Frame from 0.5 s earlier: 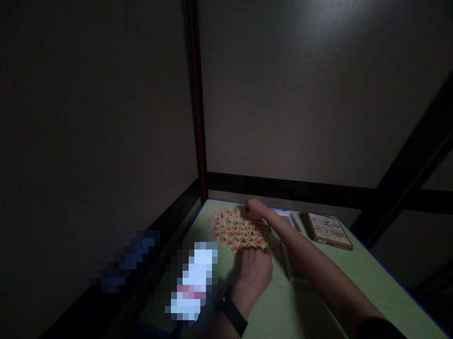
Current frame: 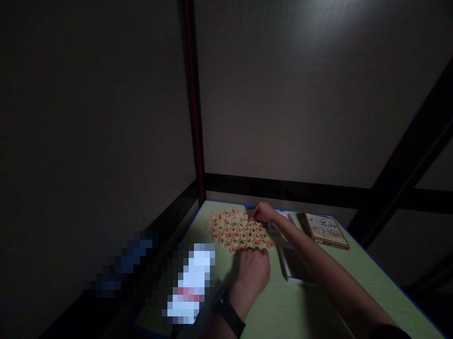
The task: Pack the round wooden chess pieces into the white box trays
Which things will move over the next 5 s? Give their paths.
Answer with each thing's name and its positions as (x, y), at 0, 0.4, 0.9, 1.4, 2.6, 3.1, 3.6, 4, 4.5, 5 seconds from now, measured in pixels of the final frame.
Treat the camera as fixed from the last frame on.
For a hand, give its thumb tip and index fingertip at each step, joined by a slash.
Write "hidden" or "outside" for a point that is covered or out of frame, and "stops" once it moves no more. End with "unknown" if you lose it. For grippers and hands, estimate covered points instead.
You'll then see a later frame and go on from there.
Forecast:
left hand: (262, 260)/(262, 259) (262, 261)/(262, 259) (263, 265)/(262, 259) (262, 268)/(264, 261) (219, 222)/(224, 219) unknown
right hand: (254, 219)/(249, 219) (250, 214)/(247, 215) (244, 213)/(239, 214) (244, 216)/(242, 218) (232, 221)/(227, 221) (230, 220)/(222, 220) (223, 240)/(214, 242) (220, 246)/(216, 247) (221, 219)/(216, 223) (210, 222)/(206, 223)

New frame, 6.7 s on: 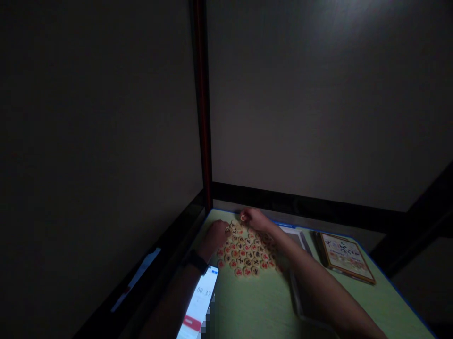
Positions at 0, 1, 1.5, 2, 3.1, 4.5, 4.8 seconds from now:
left hand: (228, 233)/(228, 231) (246, 235)/(249, 234) (233, 228)/(237, 229) unknown
right hand: (248, 222)/(240, 219) (258, 224)/(252, 227) (246, 229)/(241, 230) (255, 224)/(246, 222) (231, 234)/(228, 236) (228, 228)/(224, 229) (229, 230)/(225, 230)

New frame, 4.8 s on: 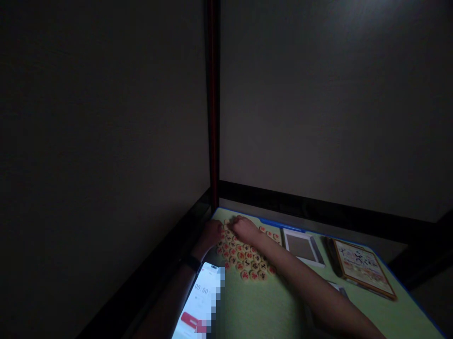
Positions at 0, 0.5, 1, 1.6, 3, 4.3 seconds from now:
left hand: (219, 227)/(222, 232) (225, 227)/(225, 232) (227, 226)/(226, 229) (231, 228)/(228, 228) (226, 225)/(232, 225) (223, 222)/(227, 222)
right hand: (236, 230)/(231, 230) (240, 230)/(233, 232) (234, 226)/(230, 226) (239, 225)/(233, 226) (255, 220)/(251, 222) (240, 219)/(231, 220)

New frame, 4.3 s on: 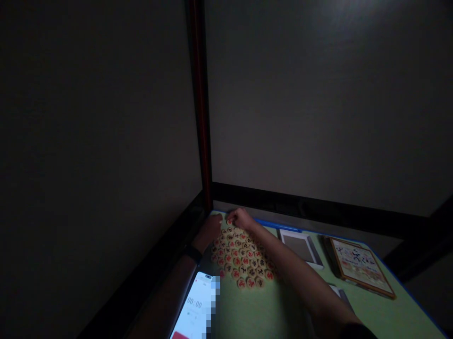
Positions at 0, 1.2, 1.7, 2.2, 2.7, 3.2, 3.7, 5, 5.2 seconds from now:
right hand: (236, 221)/(226, 222) (239, 230)/(234, 232) (242, 227)/(236, 229) (246, 226)/(240, 229) (247, 225)/(239, 227) (249, 223)/(243, 227) (249, 224)/(243, 224) unknown

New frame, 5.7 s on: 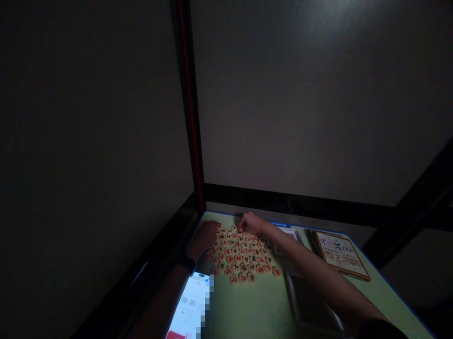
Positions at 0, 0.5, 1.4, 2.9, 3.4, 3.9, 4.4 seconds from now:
left hand: (213, 232)/(221, 228) (266, 305)/(271, 297) (255, 295)/(252, 276) (278, 275)/(284, 273) (269, 272)/(272, 271) (250, 273)/(248, 273) (244, 293)/(246, 288)
right hand: (246, 227)/(239, 232) (263, 242)/(259, 248) (232, 222)/(227, 224) (316, 293)/(305, 280) (313, 296)/(310, 295) (311, 308)/(309, 316) (275, 263)/(271, 263)

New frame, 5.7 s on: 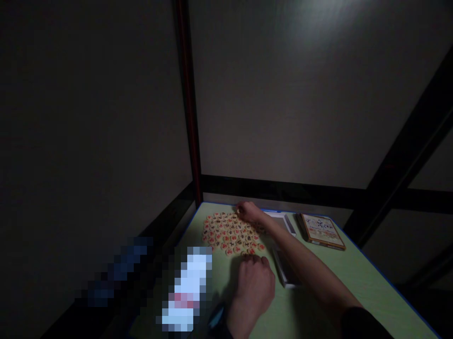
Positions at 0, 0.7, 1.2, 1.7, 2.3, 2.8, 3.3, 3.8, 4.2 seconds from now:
white box tray: (291, 267) (291, 267) (291, 267) (291, 267) (292, 267) (297, 269) (297, 273) stops
round wooden chess piece: hidden hidden hidden hidden hidden (285, 260) (280, 256) (292, 253) (293, 256)
left hand: (266, 271)/(264, 267) (267, 273)/(266, 269) (267, 273)/(265, 271) (268, 274)/(266, 270) (281, 261)/(275, 253) (276, 260)/(274, 253) (276, 264)/(278, 252) (286, 261)/(278, 252) (279, 257)/(277, 254)
right hand: (242, 215)/(237, 212) (238, 214)/(233, 211) (240, 213)/(234, 213) (237, 213)/(232, 212) (288, 256)/(283, 254) (296, 263)/(288, 259) (284, 262)/(281, 258) (298, 260)/(290, 253) (301, 265)/(291, 260)

